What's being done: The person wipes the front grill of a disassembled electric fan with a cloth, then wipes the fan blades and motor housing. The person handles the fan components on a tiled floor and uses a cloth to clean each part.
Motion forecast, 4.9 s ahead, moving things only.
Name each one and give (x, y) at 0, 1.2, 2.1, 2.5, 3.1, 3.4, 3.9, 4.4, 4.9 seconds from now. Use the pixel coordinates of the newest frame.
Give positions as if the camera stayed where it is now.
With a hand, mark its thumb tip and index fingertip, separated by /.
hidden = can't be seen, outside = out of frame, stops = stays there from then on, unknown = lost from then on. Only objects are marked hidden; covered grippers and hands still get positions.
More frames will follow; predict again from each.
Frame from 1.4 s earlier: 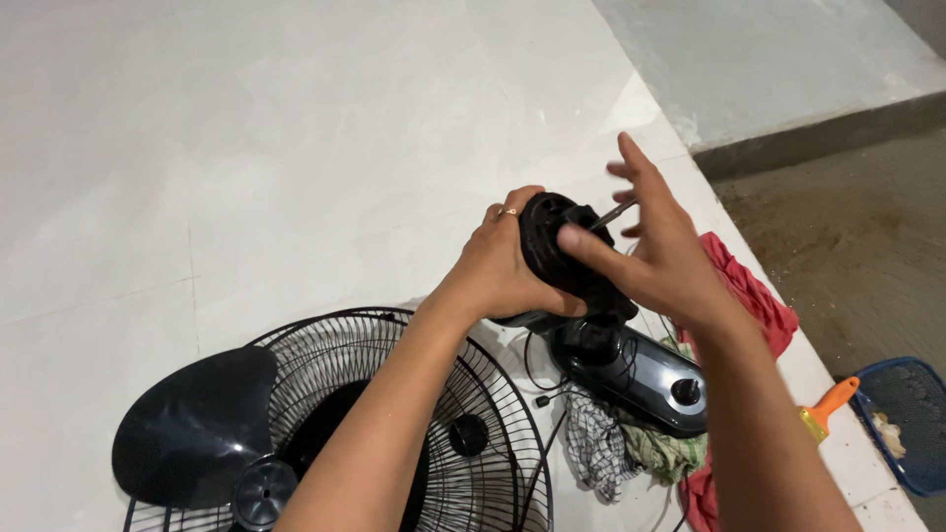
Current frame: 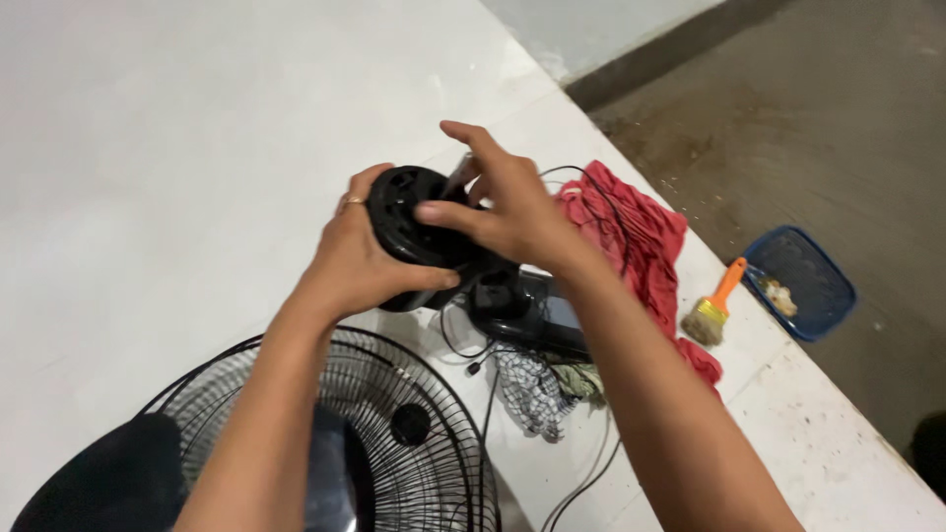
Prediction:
black fan motor housing with base: (466, 281) (470, 272) (474, 274) (461, 263) (450, 293) (454, 292) (456, 297) (428, 304) (428, 308)
left hand: (445, 283)/(390, 169) (450, 284)/(391, 172) (449, 285)/(397, 176) (438, 285)/(376, 187) (436, 321)/(362, 218) (429, 327)/(353, 213) (426, 326)/(354, 213) (426, 332)/(353, 223) (430, 336)/(359, 227)
right hand: (424, 222)/(445, 138) (432, 239)/(460, 180) (431, 249)/(436, 175) (440, 242)/(426, 192) (409, 282)/(414, 198) (413, 285)/(429, 220) (429, 290)/(415, 223) (400, 295)/(401, 243) (402, 292)/(406, 243)

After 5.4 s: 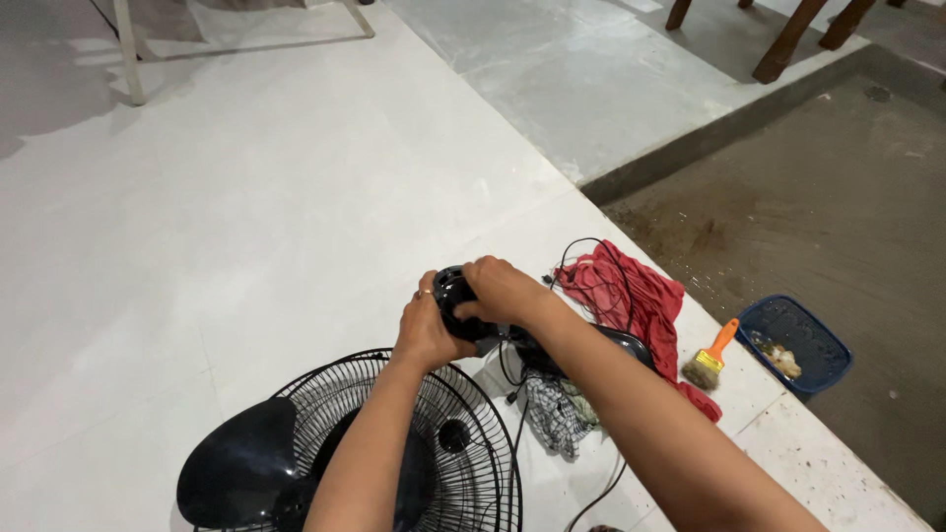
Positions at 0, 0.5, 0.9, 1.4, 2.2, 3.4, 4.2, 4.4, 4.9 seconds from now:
black fan motor housing with base: (477, 330) (478, 327) (481, 325) (483, 327) (482, 325) (481, 329) (461, 346) (471, 348) (483, 353)
black fan blade: (290, 492) (290, 492) (290, 492) (290, 492) (290, 492) (290, 492) (302, 501) (300, 508) (269, 493)
left hand: (477, 347)/(432, 271) (477, 347)/(433, 271) (477, 344)/(436, 273) (469, 342)/(434, 274) (468, 346)/(430, 275) (469, 345)/(433, 282) (406, 426)/(385, 377) (385, 461)/(379, 419) (341, 396)/(363, 377)
right hand: (462, 311)/(472, 283) (460, 310)/(472, 283) (467, 316)/(459, 278) (466, 314)/(455, 280) (448, 314)/(467, 283) (470, 323)/(446, 280) (459, 317)/(452, 308) (454, 327)/(448, 316) (466, 332)/(461, 302)

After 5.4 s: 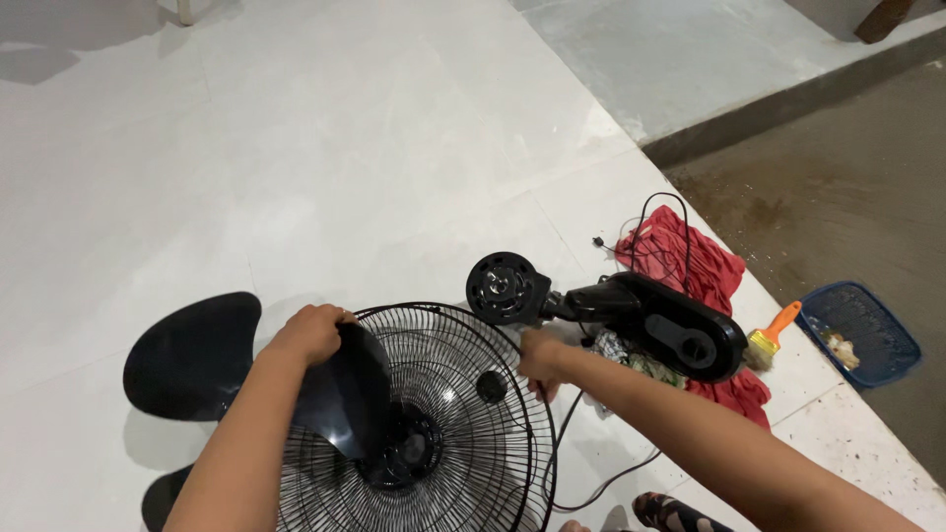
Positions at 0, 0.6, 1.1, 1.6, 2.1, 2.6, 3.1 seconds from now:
black fan motor housing with base: (576, 304) (576, 304) (576, 304) (576, 304) (576, 304) (576, 304) (558, 335)
black fan blade: (259, 406) (239, 456) (227, 497) (158, 485) (158, 485) (158, 485) hidden
rear wire fan grill with open hub: (402, 437) (394, 420) (406, 386) (392, 357) (378, 362) (437, 355) (549, 321)
left hand: (328, 333)/(355, 322) (317, 364)/(332, 360) (289, 468)/(287, 454) (271, 375)/(269, 371) (193, 366)/(178, 361) (265, 352)/(259, 343) (455, 337)/(440, 328)
right hand: (519, 371)/(524, 365) (474, 333)/(470, 309) (508, 271)/(492, 255) (498, 254)/(485, 233) (502, 266)/(490, 242) (558, 247)/(540, 225) (705, 297)/(701, 281)

